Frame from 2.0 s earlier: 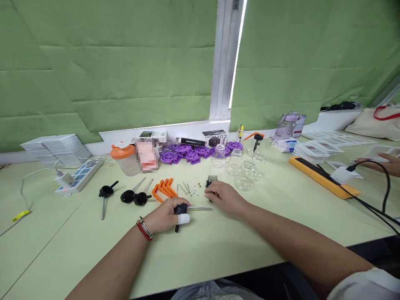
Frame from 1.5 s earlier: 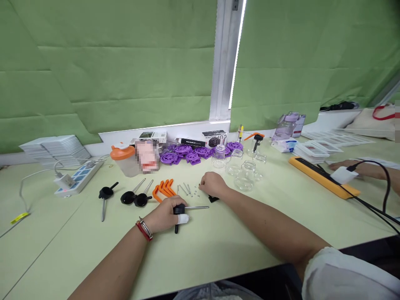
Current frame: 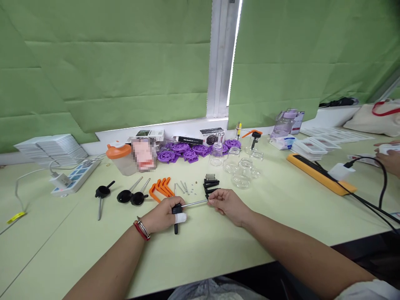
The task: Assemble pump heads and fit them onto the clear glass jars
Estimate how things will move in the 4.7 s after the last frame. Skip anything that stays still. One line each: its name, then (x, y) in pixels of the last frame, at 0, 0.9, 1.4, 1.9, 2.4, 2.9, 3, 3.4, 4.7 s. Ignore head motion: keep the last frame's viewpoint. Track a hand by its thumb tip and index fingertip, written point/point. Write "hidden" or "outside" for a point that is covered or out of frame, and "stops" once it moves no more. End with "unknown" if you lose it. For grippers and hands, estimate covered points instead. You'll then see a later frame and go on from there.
right hand: (208, 202)/(210, 200) (208, 201)/(211, 202) (208, 201)/(212, 206) (208, 199)/(211, 204) (209, 201)/(210, 200) (208, 202)/(210, 200) (208, 202)/(210, 201) (209, 203)/(210, 204) (209, 198)/(214, 208)

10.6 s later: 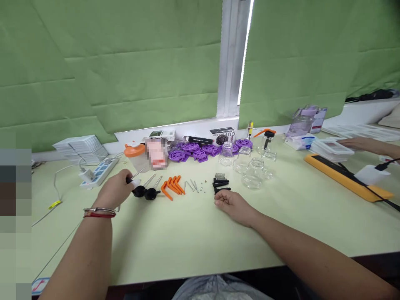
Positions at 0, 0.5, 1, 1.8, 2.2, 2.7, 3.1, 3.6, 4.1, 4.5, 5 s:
black pump head with metal tube: (129, 179) (132, 197) (129, 196) stops
black pump head with metal tube: (121, 187) (121, 187) (122, 186) (124, 184) (166, 207) (170, 210) (177, 207) (189, 208) stops
left hand: (140, 181)/(134, 180) (133, 191)/(134, 192) unknown
right hand: (216, 202)/(216, 202) (216, 201)/(217, 205) (216, 202)/(217, 206) (213, 190)/(210, 190) (208, 183)/(206, 185) (214, 185)/(207, 185) (210, 179)/(208, 181) (216, 196)/(216, 194) (216, 197)/(215, 199) (216, 198)/(215, 200) (216, 198)/(218, 202)

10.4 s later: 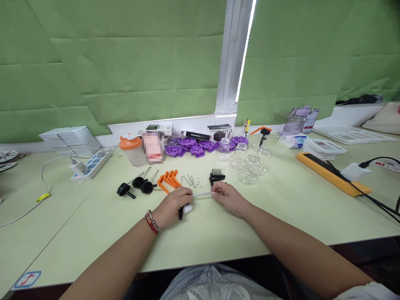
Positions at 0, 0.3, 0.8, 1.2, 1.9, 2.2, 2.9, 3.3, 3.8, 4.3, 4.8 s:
black pump head with metal tube: (187, 200) (187, 200) (187, 200) (174, 196) (117, 188) (120, 190) (118, 191) stops
small black plastic lever: hidden hidden hidden hidden hidden hidden hidden hidden (217, 189) (204, 185) (198, 187)
left hand: (188, 205)/(193, 207) (188, 205)/(194, 208) (186, 205)/(193, 208) (178, 194)/(184, 194) (114, 196)/(120, 181) (113, 198)/(122, 179) (116, 186)/(125, 169) (175, 195)/(188, 189) (185, 202)/(197, 197) (207, 189)/(207, 186) (203, 191)/(202, 190)
right hand: (211, 193)/(213, 195) (212, 189)/(216, 201) (212, 189)/(214, 202) (215, 184)/(212, 196) (213, 186)/(212, 197) (213, 186)/(212, 198) (213, 186)/(212, 197) (216, 188)/(215, 188) (224, 190)/(221, 189) (211, 190)/(209, 190) (221, 175)/(216, 177)

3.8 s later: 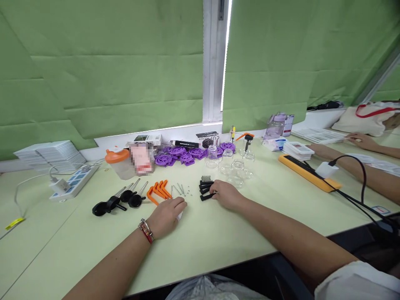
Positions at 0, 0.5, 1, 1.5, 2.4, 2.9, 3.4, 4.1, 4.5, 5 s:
small black plastic lever: (208, 197) (194, 194) (188, 197) stops
left hand: (175, 213)/(187, 206) (196, 197)/(197, 194) (192, 201)/(192, 199) stops
right hand: (214, 197)/(211, 196) (201, 198)/(199, 198) (210, 182)/(206, 184) (212, 180)/(208, 182) (209, 183)/(207, 185) (209, 183)/(206, 185) (208, 183)/(205, 185) (199, 186)/(196, 189) (197, 193)/(193, 197) (205, 182)/(197, 182)

